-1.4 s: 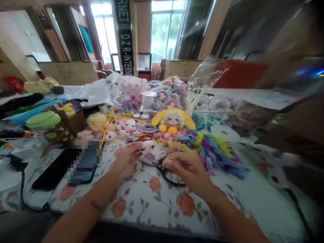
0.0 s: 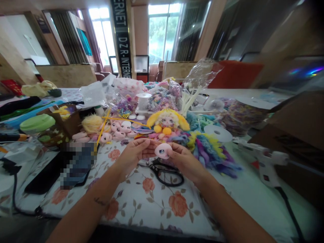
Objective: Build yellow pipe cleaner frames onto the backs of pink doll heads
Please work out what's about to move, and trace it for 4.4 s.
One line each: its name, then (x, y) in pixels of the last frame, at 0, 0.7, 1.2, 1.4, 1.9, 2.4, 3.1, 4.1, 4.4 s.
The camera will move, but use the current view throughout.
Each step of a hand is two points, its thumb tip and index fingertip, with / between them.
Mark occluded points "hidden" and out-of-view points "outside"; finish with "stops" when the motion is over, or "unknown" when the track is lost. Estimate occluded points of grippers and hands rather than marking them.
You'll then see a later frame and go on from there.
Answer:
pink doll head: (163, 151) (163, 164) (162, 172) (162, 168) (169, 148) (170, 143) (162, 147) (160, 151) (158, 155)
left hand: (152, 139)/(157, 143) (160, 171)/(158, 164) (158, 174)/(155, 166) (159, 170)/(154, 162) (151, 149)/(146, 148) (153, 173)/(157, 160) (160, 156)/(162, 151) (161, 158)/(160, 158) (159, 159)/(158, 162)
right hand: (167, 150)/(164, 148) (167, 165)/(162, 157) (169, 172)/(162, 165) (168, 167)/(163, 160) (175, 145)/(171, 142) (176, 142)/(173, 139) (165, 153)/(162, 155) (158, 158)/(162, 146) (157, 162)/(158, 149)

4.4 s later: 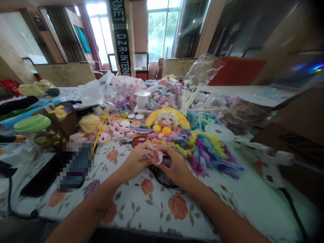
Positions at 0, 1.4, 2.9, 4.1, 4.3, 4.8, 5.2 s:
pink doll head: (157, 156) (155, 163) (158, 153) (138, 137) (136, 131) (134, 119) (131, 117)
short yellow pipe cleaner: hidden hidden hidden (152, 143) (146, 147) (112, 173) (104, 180)
left hand: (157, 159)/(156, 163) (154, 151)/(154, 154) (162, 164)/(158, 155) (134, 136)/(134, 137) (134, 130)/(134, 132) (136, 117)/(136, 119) (132, 116)/(133, 118)
right hand: (155, 162)/(156, 149) (157, 163)/(150, 160) (161, 151)/(160, 147) (154, 144)/(155, 147) (149, 150)/(145, 149) (119, 176)/(110, 180) (112, 186)/(104, 188)

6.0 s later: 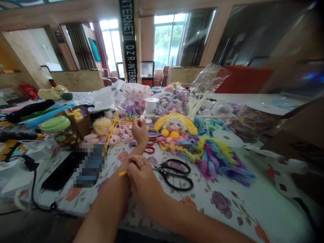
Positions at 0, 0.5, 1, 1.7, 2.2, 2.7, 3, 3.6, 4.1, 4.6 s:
pink doll head: (141, 121) (144, 123) (153, 137) (164, 149) (163, 148) (161, 147) (159, 147) (161, 147) (158, 145) (158, 145)
short yellow pipe cleaner: (124, 173) (120, 185) (164, 144) (165, 155) (165, 154) (165, 155) (165, 155) (166, 156) hidden hidden
left hand: (143, 119)/(143, 121) (146, 120)/(145, 122) (154, 140)/(151, 141) (165, 154)/(162, 155) (164, 154)/(161, 155) (163, 155)/(164, 155) (162, 156)/(165, 155) (162, 158)/(168, 157) (159, 154)/(163, 153) (161, 154)/(164, 153)
right hand: (129, 180)/(121, 182) (130, 183)/(122, 190) (167, 145)/(165, 149) (167, 155)/(170, 163) (167, 155)/(167, 161) (166, 155)/(167, 162) (166, 156)/(165, 162) (166, 156)/(167, 161) (166, 153)/(164, 155) (167, 152)/(168, 155)

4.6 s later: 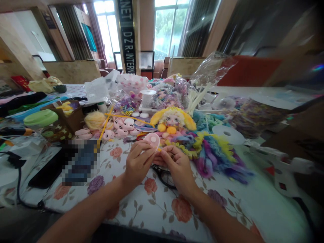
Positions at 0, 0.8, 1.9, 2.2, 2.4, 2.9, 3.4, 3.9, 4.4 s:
left hand: (154, 151)/(158, 151) (156, 156)/(161, 156) (156, 155)/(162, 154) (154, 150)/(156, 149) (154, 151)/(156, 149) (155, 153)/(160, 152) (156, 151)/(158, 149) (155, 153)/(160, 151) (153, 151)/(156, 147)
right hand: (161, 149)/(162, 152) (161, 151)/(162, 154) (161, 151)/(161, 154) (163, 149)/(160, 150) (162, 151)/(160, 152) (160, 152)/(160, 154) (160, 151)/(159, 153) (159, 154)/(161, 158) (157, 157)/(158, 152)

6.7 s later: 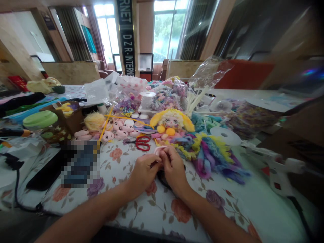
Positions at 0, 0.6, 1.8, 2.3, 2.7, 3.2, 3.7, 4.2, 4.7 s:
pink doll head: (160, 153) (158, 151) (154, 153) (155, 152) (153, 158) (152, 155) (151, 152) (150, 149) (153, 156)
short yellow pipe cleaner: hidden (162, 163) (157, 153) (160, 153) (159, 154) (158, 156) (157, 158) (156, 154) (157, 153)
left hand: (159, 163)/(163, 166) (160, 158)/(159, 157) (156, 153)/(157, 153) (157, 156)/(158, 159) (155, 156)/(157, 158) (153, 157)/(151, 164) (155, 157)/(152, 163) (153, 153)/(155, 157) (158, 155)/(157, 153)
right hand: (162, 151)/(161, 158) (162, 148)/(159, 153) (161, 156)/(157, 151) (159, 154)/(162, 157) (161, 157)/(154, 158) (159, 160)/(156, 163) (158, 158)/(157, 162) (158, 154)/(158, 157) (160, 153)/(160, 155)

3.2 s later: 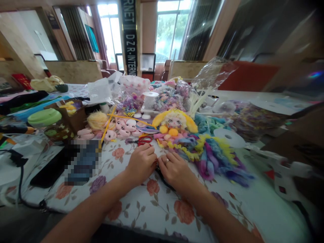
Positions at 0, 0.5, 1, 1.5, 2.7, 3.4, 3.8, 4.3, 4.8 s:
pink doll head: (155, 155) (154, 152) (153, 149) (157, 156) (158, 162) (163, 157) (160, 163) stops
short yellow pipe cleaner: (161, 157) (160, 159) (159, 154) (160, 153) (164, 158) (161, 146) (160, 149) (160, 153) (164, 155)
left hand: (156, 158)/(154, 164) (158, 157)/(155, 163) (157, 153)/(158, 157) (161, 155)/(160, 153) (164, 163)/(162, 162) (159, 150)/(160, 150) (161, 154)/(160, 156) (158, 148)/(161, 151) (160, 154)/(158, 158)
right hand: (162, 161)/(159, 163) (161, 158)/(160, 163) (161, 154)/(161, 157) (164, 153)/(163, 156) (164, 157)/(164, 161) (164, 155)/(162, 155) (159, 160)/(159, 164) (159, 158)/(159, 162) (160, 158)/(162, 163)

